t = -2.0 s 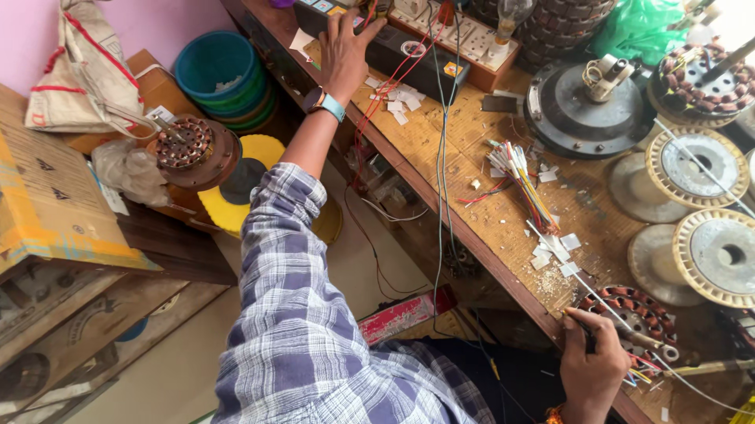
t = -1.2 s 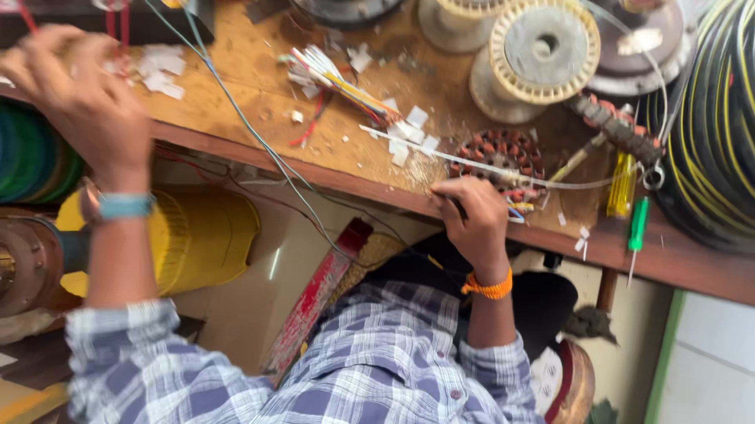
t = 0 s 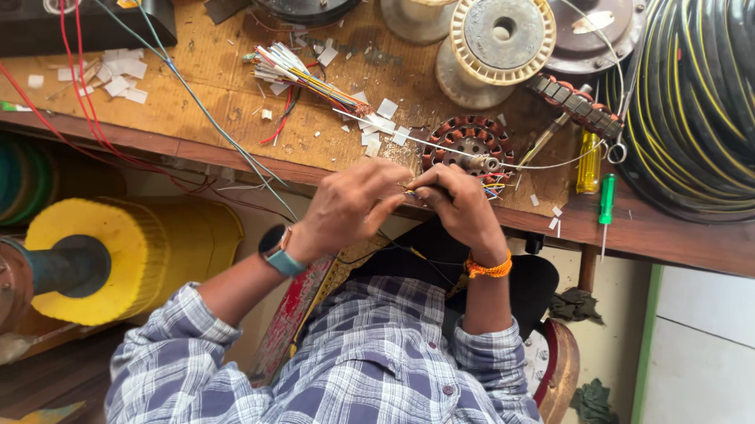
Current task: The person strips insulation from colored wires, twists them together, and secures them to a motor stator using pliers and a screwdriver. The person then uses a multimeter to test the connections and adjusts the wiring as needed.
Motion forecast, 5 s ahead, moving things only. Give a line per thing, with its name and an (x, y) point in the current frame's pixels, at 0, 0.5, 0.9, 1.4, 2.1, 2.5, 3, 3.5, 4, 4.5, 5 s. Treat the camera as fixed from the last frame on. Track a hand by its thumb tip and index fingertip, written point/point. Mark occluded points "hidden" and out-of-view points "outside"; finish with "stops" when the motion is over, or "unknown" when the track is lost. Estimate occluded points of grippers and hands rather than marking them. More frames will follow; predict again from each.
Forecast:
yellow-handled soldering tool with red lead: hidden hidden hidden hidden (512, 279) (510, 283) (525, 300) (674, 326) (593, 234) (577, 180) (547, 177)
left hand: (400, 198)/(403, 173) (408, 207)/(394, 211) (439, 292)/(429, 284) (471, 254)/(478, 246) (440, 299)/(431, 290) (508, 289)/(514, 261) (519, 285)/(533, 252) (637, 364)/(702, 317) (513, 174)/(516, 157) (500, 179)/(520, 163) (517, 167)/(509, 165)
right hand: (419, 189)/(418, 183) (438, 234)/(449, 211) (544, 330)/(538, 327) (523, 333)/(517, 328) (525, 281)/(513, 268) (512, 302)/(498, 291) (535, 319)/(513, 299) (642, 324)/(642, 308) (605, 240)/(587, 226) (582, 179)/(567, 182) (548, 179)/(543, 176)

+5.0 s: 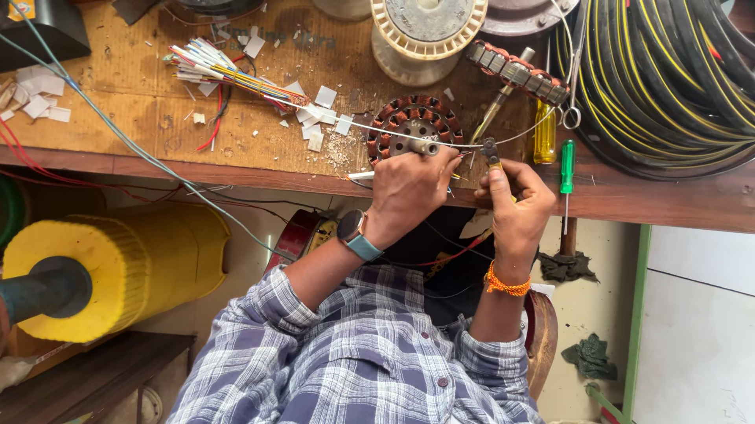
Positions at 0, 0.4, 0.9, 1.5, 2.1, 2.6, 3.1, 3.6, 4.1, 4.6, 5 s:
copper-wound stator on long shaft: (517, 73) (517, 73) (517, 73) (527, 51) outside outside outside hidden hidden hidden hidden
yellow-handled soldering tool with red lead: (494, 165) (543, 180) (502, 169) (502, 169) (502, 169) (502, 169) (502, 169) (515, 171) (519, 166) (503, 169) (502, 170)
left hand: (458, 160)/(451, 158) (461, 163)/(453, 159) (457, 163)/(449, 159) (454, 166)/(441, 171) (461, 166)/(436, 179) (449, 171)/(435, 188) (447, 176)/(464, 152) (472, 173)/(468, 163) (473, 170)/(468, 163) (471, 168)/(464, 164) (473, 169)/(462, 167)
right hand: (495, 167)/(491, 162) (545, 171)/(558, 170) (514, 142)/(521, 128) (527, 97)/(508, 91) outside outside outside (513, 181)/(534, 161) (516, 173)/(518, 170) (503, 177)/(503, 172) (500, 178)/(501, 176)

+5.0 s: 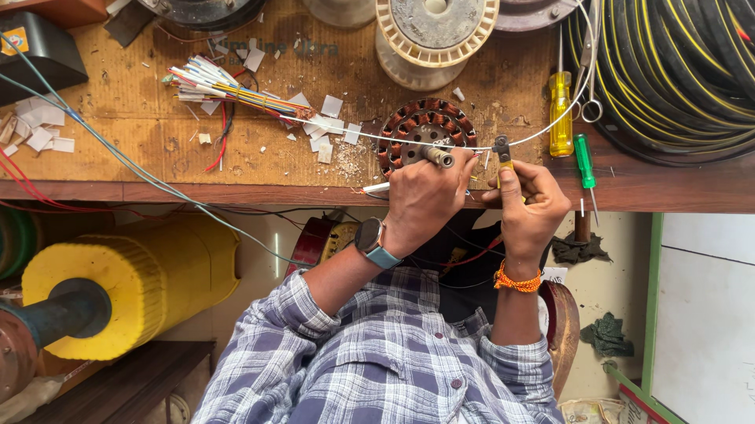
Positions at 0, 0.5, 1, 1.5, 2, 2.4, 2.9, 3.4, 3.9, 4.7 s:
yellow-handled soldering tool with red lead: (504, 160) (498, 161) (497, 162) (495, 162) (496, 161) (494, 162) (494, 162) (495, 162) (520, 157) (525, 164)
right hand: (502, 168)/(504, 165) (499, 170)/(500, 165) (497, 171)/(498, 166) (496, 172)/(496, 166) (496, 172)/(498, 165) (495, 172)/(498, 166) (494, 173)/(498, 165) (495, 173)/(496, 166) (517, 165)/(522, 156) (529, 167)/(525, 164)

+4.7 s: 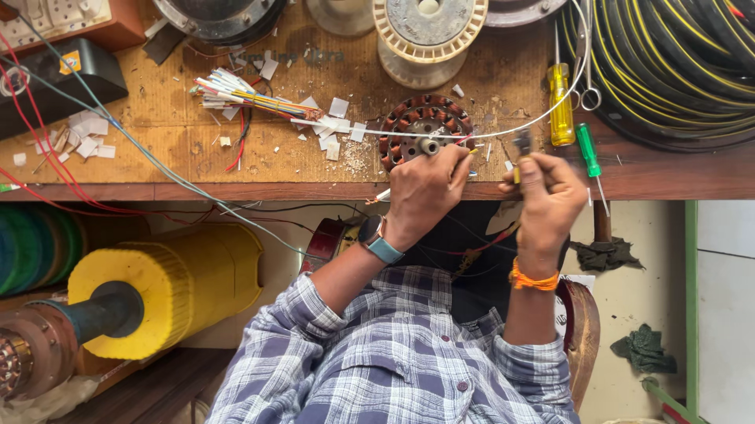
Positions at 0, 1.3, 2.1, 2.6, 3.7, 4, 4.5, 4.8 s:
yellow-handled soldering tool with red lead: (523, 155) (499, 158) (499, 159) (499, 159) (498, 162) (515, 154) (535, 161) (518, 167)
right hand: (527, 160)/(525, 157) (500, 166)/(502, 162) (501, 166)/(502, 164) (501, 166)/(501, 164) (499, 170)/(502, 167) (515, 162)/(517, 159) (532, 167)/(533, 164) (517, 174)/(522, 171)

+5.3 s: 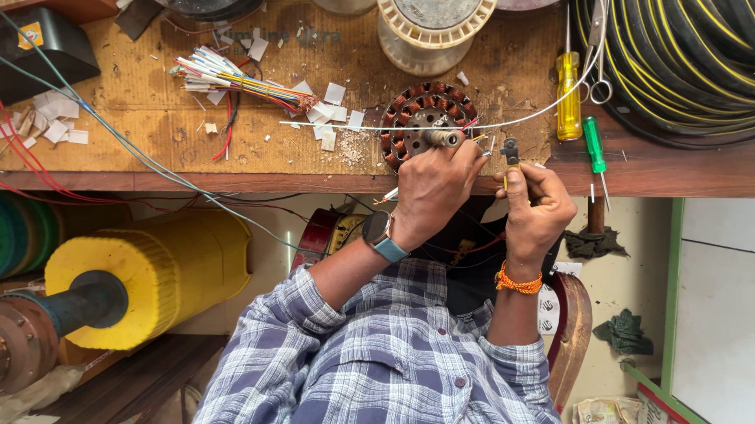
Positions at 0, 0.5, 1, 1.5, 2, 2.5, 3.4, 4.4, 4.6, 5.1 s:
yellow-handled soldering tool with red lead: (512, 160) (510, 159) (508, 159) (508, 160) (508, 160) (508, 160) (533, 144) (528, 156) stops
left hand: (486, 159)/(468, 159) (485, 157)/(467, 159) (486, 157)/(466, 159) (485, 158)/(465, 159) (485, 157)/(465, 159) (482, 159)/(466, 158) (465, 195)/(463, 159) (361, 222)/(370, 213) (377, 222)/(384, 221) (388, 204)/(408, 194)
right hand: (512, 169)/(515, 166) (510, 168)/(513, 165) (509, 168)/(511, 165) (509, 168)/(512, 165) (509, 169)/(512, 166) (507, 168)/(512, 165) (533, 152)/(539, 146) (382, 233)/(381, 217) (388, 214)/(386, 206) (393, 206)/(397, 206)

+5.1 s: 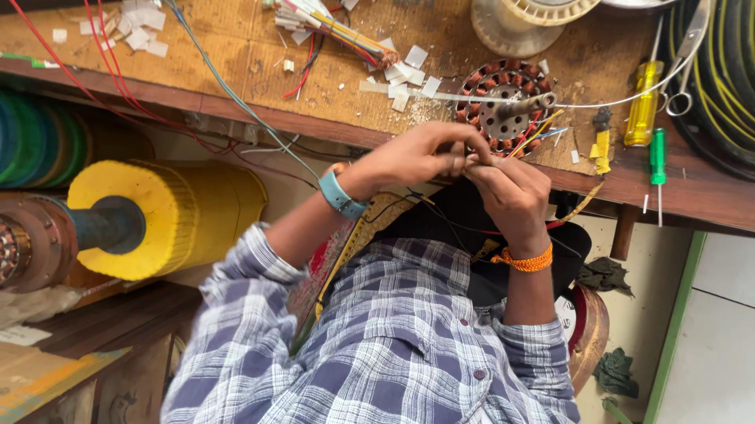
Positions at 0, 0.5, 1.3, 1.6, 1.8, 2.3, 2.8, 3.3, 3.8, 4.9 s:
copper-wound stator with colored leads: (505, 106) (505, 106) (505, 106) (505, 106) (505, 106) (505, 106) (505, 106) (505, 106) (505, 106) (508, 126)
long white insulation sleeve: (608, 104) (608, 104) (608, 104) (608, 104) (608, 104) (608, 104) (608, 104) (608, 104) (608, 104) (603, 81)
thin black lead wire with yellow tape: (422, 198) (442, 195) (443, 193) (432, 196) (424, 198) (429, 202) (456, 220) hidden hidden (449, 224)
left hand: (467, 162)/(489, 156) (466, 147)/(457, 140) (458, 146)/(457, 142) (443, 145)/(454, 132) (451, 123)/(457, 101) (452, 144)/(458, 141) (440, 153)/(475, 141) (462, 203)/(459, 192) (469, 163)/(471, 169) (533, 111)/(531, 93)
right hand: (468, 168)/(474, 166) (467, 150)/(476, 147) (470, 141)/(482, 134) (472, 148)/(473, 141) (467, 144)/(472, 136) (463, 157)/(469, 145) (492, 197)/(515, 177) (446, 233)/(457, 210) (426, 246)/(405, 238) (615, 102)/(621, 84)

